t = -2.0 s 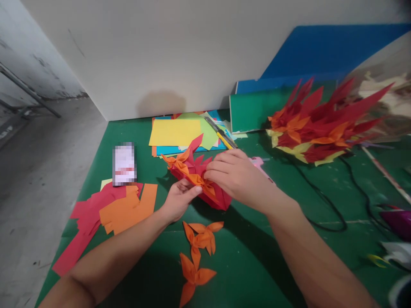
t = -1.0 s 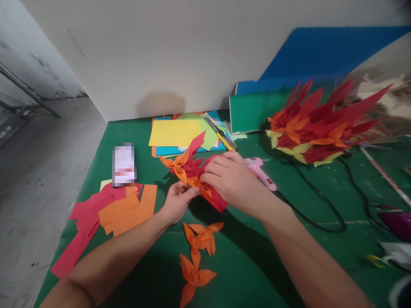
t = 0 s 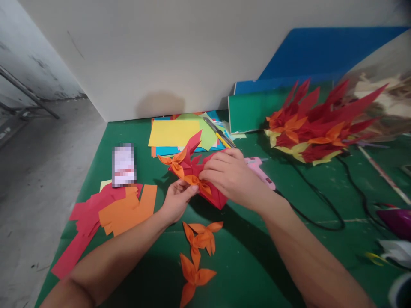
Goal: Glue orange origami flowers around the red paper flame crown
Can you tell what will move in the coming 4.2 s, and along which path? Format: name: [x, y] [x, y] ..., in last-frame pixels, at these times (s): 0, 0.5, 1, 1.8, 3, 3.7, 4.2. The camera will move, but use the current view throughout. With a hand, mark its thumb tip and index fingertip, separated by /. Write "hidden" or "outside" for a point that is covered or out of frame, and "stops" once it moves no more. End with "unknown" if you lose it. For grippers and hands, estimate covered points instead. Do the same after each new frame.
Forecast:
orange origami flower: [197, 183] [200, 178] [191, 165] [168, 156] [159, 163] [163, 165] [161, 168]
left hand: [200, 185]/[195, 185] [215, 207]/[209, 183] [210, 195]/[211, 200] [206, 205]/[193, 182] [199, 195]/[187, 174] [189, 180]/[190, 161] [190, 178]/[191, 167]
right hand: [206, 174]/[203, 180] [216, 164]/[210, 171] [214, 162]/[203, 158] [229, 166]/[218, 135] [214, 193]/[217, 178] unknown

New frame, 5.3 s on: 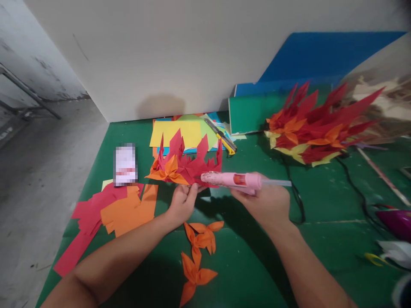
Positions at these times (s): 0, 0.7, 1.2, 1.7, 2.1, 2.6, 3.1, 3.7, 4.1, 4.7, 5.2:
pink hot glue gun: [236, 181] [248, 178] [243, 177] [253, 173] [244, 176] [252, 175] [286, 170] [255, 162] [255, 170] stops
orange origami flower: [209, 233] [209, 233] [209, 233] [209, 233] [209, 233] [209, 233] [209, 233] [209, 233] [209, 233] [210, 194] [206, 182]
left hand: [200, 182]/[207, 184] [200, 183]/[206, 188] [201, 183]/[207, 191] [203, 184]/[206, 194] [203, 184]/[207, 189] [200, 183]/[199, 194] [199, 181]/[197, 192] [193, 177]/[197, 184] [195, 178]/[197, 179] [197, 178]/[195, 185] [204, 188]/[200, 187]
right hand: [234, 182]/[242, 186] [243, 181]/[247, 182] [242, 178]/[240, 167] [249, 177]/[246, 166] [244, 176]/[242, 171] [247, 178]/[247, 175] [255, 169]/[265, 161] [258, 165]/[264, 176] [234, 189]/[238, 192] [218, 196]/[216, 194] [221, 189]/[213, 188]

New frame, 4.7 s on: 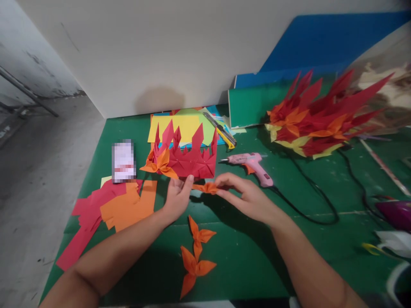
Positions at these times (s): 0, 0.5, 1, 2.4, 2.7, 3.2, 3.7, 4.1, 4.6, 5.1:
red paper flame crown: [185, 157] [186, 159] [189, 160] [198, 164] [198, 164] [197, 165] [198, 165] [199, 166] [201, 166] [202, 167]
orange origami flower: [161, 166] [165, 172] [168, 173] [181, 172] [180, 171] [180, 170] [181, 170] [184, 169] stops
orange origami flower: [208, 188] [203, 177] [203, 175] [209, 182] [208, 182] [207, 183] stops
left hand: [195, 173]/[193, 180] [202, 182]/[198, 182] [204, 184]/[203, 179] [212, 187]/[207, 189] [214, 189]/[208, 184] stops
right hand: [216, 190]/[214, 189] [219, 184]/[211, 183] [216, 184]/[207, 181] [221, 176]/[211, 177] [218, 177]/[211, 177] stops

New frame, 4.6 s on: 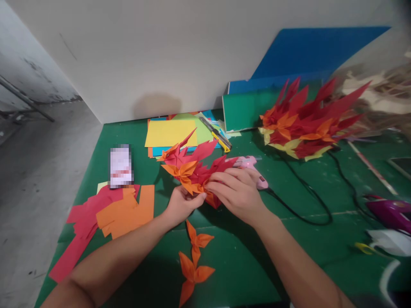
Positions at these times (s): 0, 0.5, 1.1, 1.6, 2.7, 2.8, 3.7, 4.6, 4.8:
red paper flame crown: [197, 170] [198, 171] [202, 173] [201, 172] [184, 170] [186, 170] [188, 162] stops
pink hot glue gun: [249, 165] [249, 165] [249, 165] [249, 165] [249, 165] [249, 165] [246, 165] [245, 161] [233, 165]
orange origami flower: [182, 175] [183, 175] [187, 169] [181, 166] [154, 174] [157, 170] hidden hidden hidden
orange origami flower: [204, 189] [203, 190] [206, 188] [205, 185] [175, 188] [168, 187] [158, 166] [162, 167] [162, 167]
left hand: [212, 193]/[206, 190] [211, 193]/[205, 189] [209, 193]/[207, 190] [205, 189]/[202, 184] [209, 200]/[205, 185] [204, 200]/[203, 188] [186, 174]/[180, 174] [191, 176]/[186, 177] [190, 177]/[184, 179]
right hand: [214, 183]/[208, 186] [212, 182]/[206, 184] [218, 179]/[214, 183] [227, 176]/[220, 175] [206, 196]/[212, 188] [206, 197]/[215, 190] [242, 179]/[255, 175] [231, 175]/[245, 168] [222, 177]/[238, 174]

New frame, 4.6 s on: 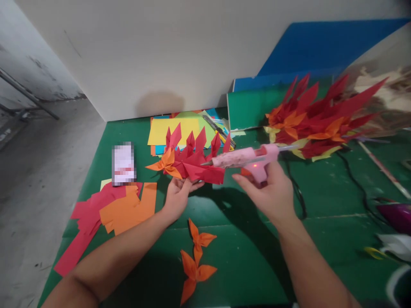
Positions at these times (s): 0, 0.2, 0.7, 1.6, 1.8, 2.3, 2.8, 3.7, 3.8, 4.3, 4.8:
pink hot glue gun: [250, 160] [238, 164] [234, 166] [239, 167] [242, 168] [239, 170] [239, 173] [240, 174] [239, 174] [258, 169] [266, 153]
left hand: [194, 175]/[190, 176] [194, 176]/[187, 177] [199, 175]/[186, 183] [201, 177]/[185, 188] [200, 176]/[184, 188] [201, 177]/[193, 186] [202, 177]/[195, 181] [202, 177]/[195, 179] [202, 177]/[195, 181] [202, 177]/[192, 183] [193, 173]/[188, 178]
right hand: [235, 174]/[251, 168] [226, 176]/[243, 174] [227, 175]/[239, 174] [239, 174]/[245, 179] [242, 173]/[250, 182] [245, 175]/[253, 185] [244, 174]/[255, 189] [242, 175]/[259, 190] [243, 174]/[257, 189] [245, 170]/[263, 181] [272, 154]/[264, 166]

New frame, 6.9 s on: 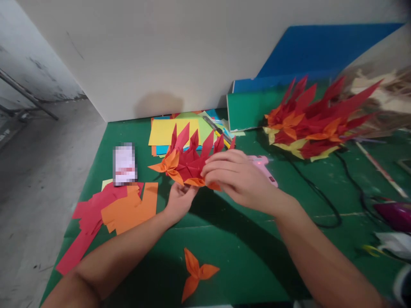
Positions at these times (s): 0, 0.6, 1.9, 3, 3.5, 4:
left hand: [206, 181]/[195, 182] [202, 182]/[195, 178] [203, 180]/[197, 174] stops
right hand: [217, 177]/[207, 185] [205, 175]/[199, 182] [205, 172]/[200, 178] [209, 167]/[203, 171] stops

